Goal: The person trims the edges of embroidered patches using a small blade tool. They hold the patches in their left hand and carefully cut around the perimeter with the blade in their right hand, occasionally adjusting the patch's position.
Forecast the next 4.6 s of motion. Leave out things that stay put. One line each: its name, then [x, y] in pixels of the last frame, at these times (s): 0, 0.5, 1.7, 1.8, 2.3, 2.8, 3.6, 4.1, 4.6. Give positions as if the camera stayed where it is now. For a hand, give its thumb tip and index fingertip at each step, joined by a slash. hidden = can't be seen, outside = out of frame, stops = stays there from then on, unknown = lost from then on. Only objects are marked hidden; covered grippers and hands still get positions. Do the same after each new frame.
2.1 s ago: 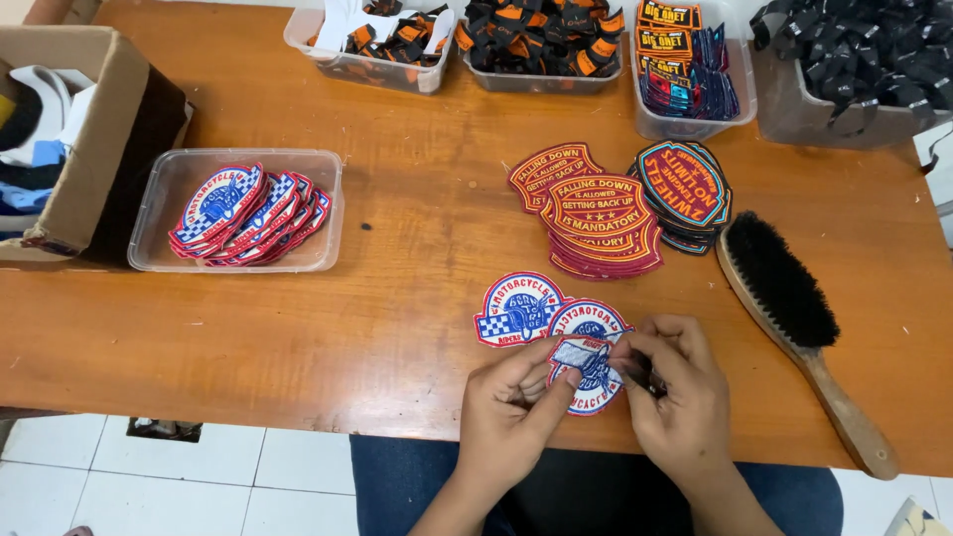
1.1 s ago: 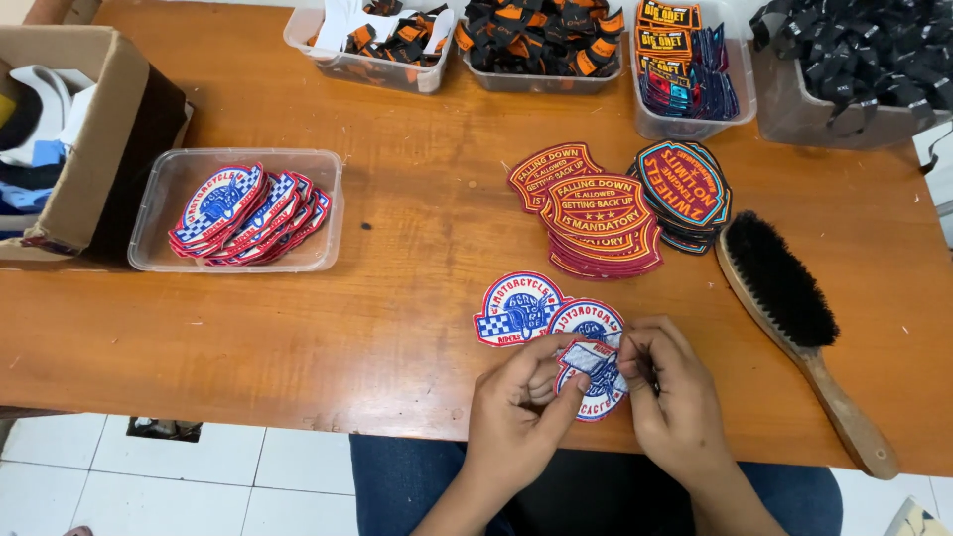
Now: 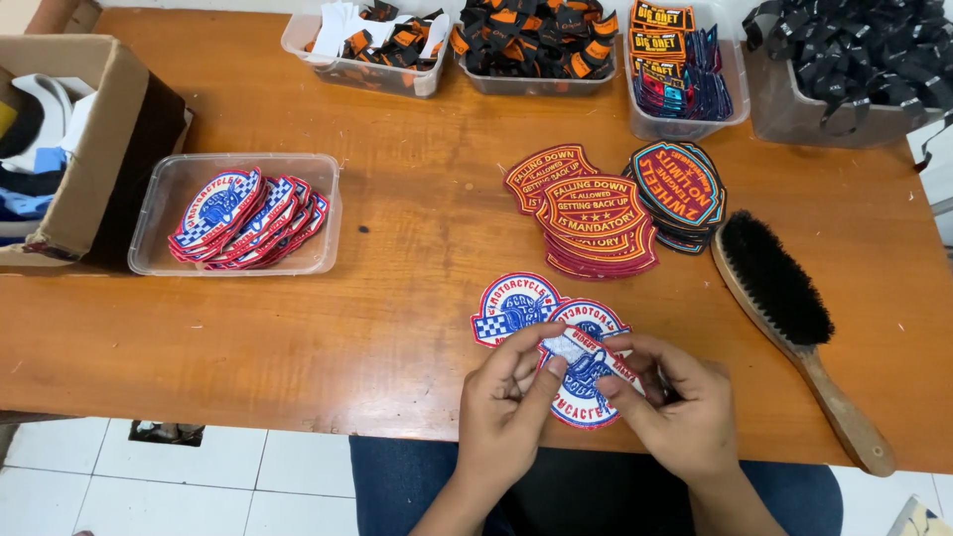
red, white and blue motorcycle patch: [587, 377] [589, 380] [590, 371] [589, 373] [590, 355] [590, 357] [588, 357] [579, 353] [574, 356]
small black thread snips: [663, 384] [657, 382] [664, 393] [668, 412] [680, 381] [686, 386] [691, 380] [731, 408] [674, 398]
left hand: [563, 364]/[568, 330] [578, 378]/[568, 333] [574, 384]/[530, 303] [570, 386]/[529, 297] [555, 367]/[545, 311] [554, 367]/[546, 315] [536, 362]/[545, 317] [558, 371]/[556, 333] [560, 368]/[559, 338]
right hand: [598, 380]/[610, 348] [622, 360]/[606, 345] [603, 378]/[609, 363] [608, 386]/[620, 384] [631, 352]/[644, 349] [647, 354]/[641, 359] [652, 354]/[637, 358] [802, 455]/[740, 302] [653, 397]/[636, 391]

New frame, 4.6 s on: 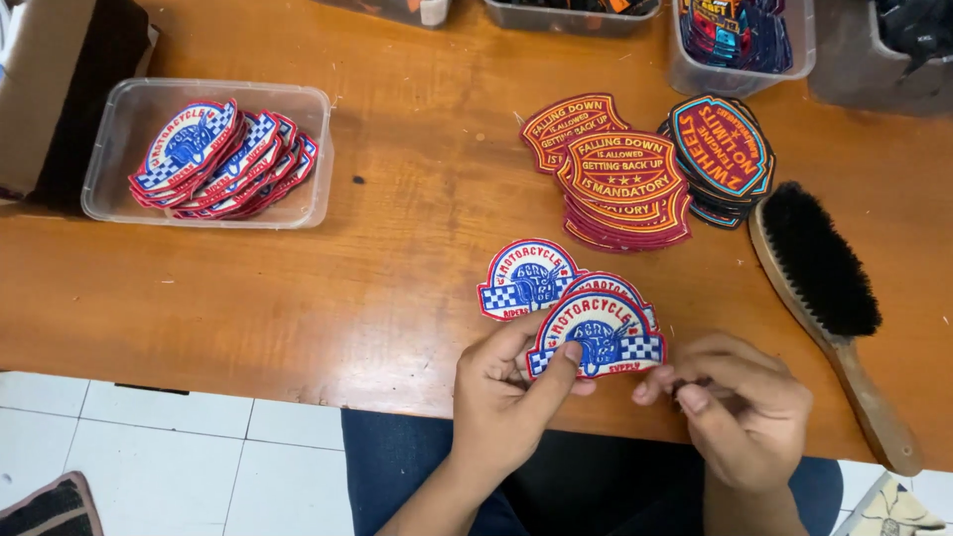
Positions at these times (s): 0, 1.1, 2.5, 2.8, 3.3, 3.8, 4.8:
small black thread snips: [706, 390] [617, 389] [616, 388] [616, 389] [617, 389] [616, 389] [630, 390]
left hand: [577, 350]/[577, 315] [580, 349]/[592, 341] [582, 350]/[595, 340] [583, 349]/[596, 339] [581, 349]/[595, 339] [582, 347]/[596, 343] [544, 340]/[580, 319]
right hand: [683, 389]/[660, 379] [605, 380]/[629, 411] [607, 381]/[630, 410] [607, 376]/[627, 406] [609, 379]/[625, 401] [608, 373]/[634, 408] [620, 371]/[629, 404]

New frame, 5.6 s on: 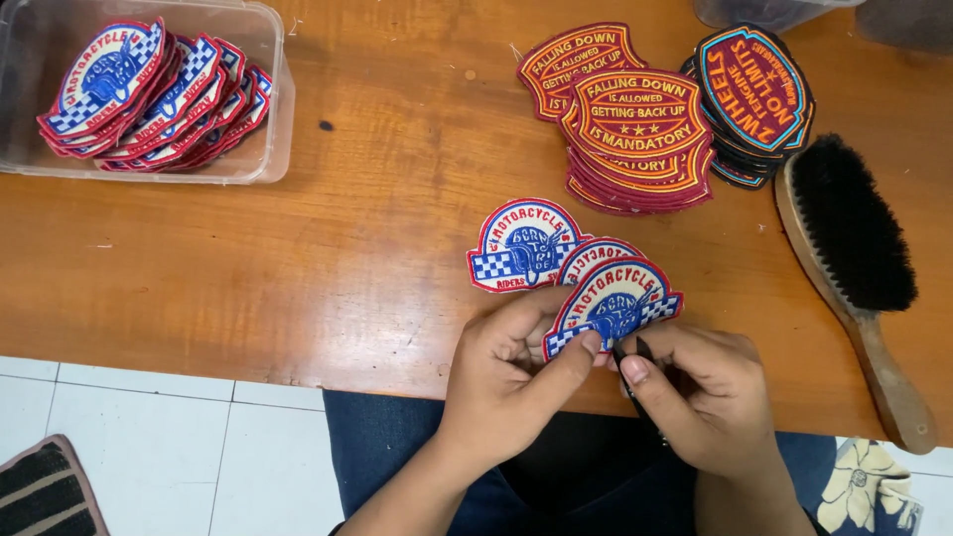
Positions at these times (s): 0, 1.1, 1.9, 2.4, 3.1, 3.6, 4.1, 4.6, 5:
red, white and blue motorcycle patch: [612, 310] [612, 315] [609, 316] [611, 314] [601, 299] [610, 309] outside outside outside
small black thread snips: [631, 369] [628, 367] [625, 364] [627, 363] [750, 342] [755, 350] outside outside outside
left hand: [593, 341]/[597, 309] [556, 314]/[599, 314] [540, 311]/[583, 302] [589, 341]/[589, 303] [568, 313]/[584, 284] [580, 321]/[590, 285] outside/[581, 475] outside outside
right hand: [626, 356]/[636, 386] [622, 359]/[629, 389] [620, 359]/[628, 385] [620, 358]/[633, 388] [677, 311]/[732, 340] [664, 322]/[734, 356] outside outside outside

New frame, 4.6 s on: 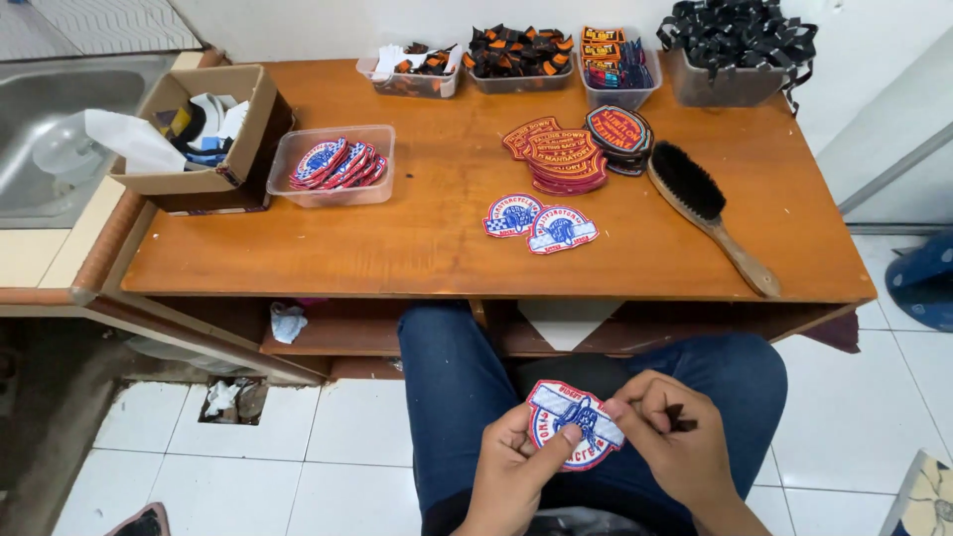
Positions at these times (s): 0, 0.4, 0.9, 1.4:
red, white and blue motorcycle patch: [575, 424] [567, 489] outside [554, 531]
small black thread snips: [677, 418] [691, 449] [662, 517] [629, 505]
left hand: [578, 428]/[580, 413] [538, 455]/[580, 397] outside/[588, 484] [588, 535]/[599, 477]
right hand: [612, 405]/[663, 434] [634, 433]/[679, 464] outside/[646, 490] [619, 520]/[627, 483]

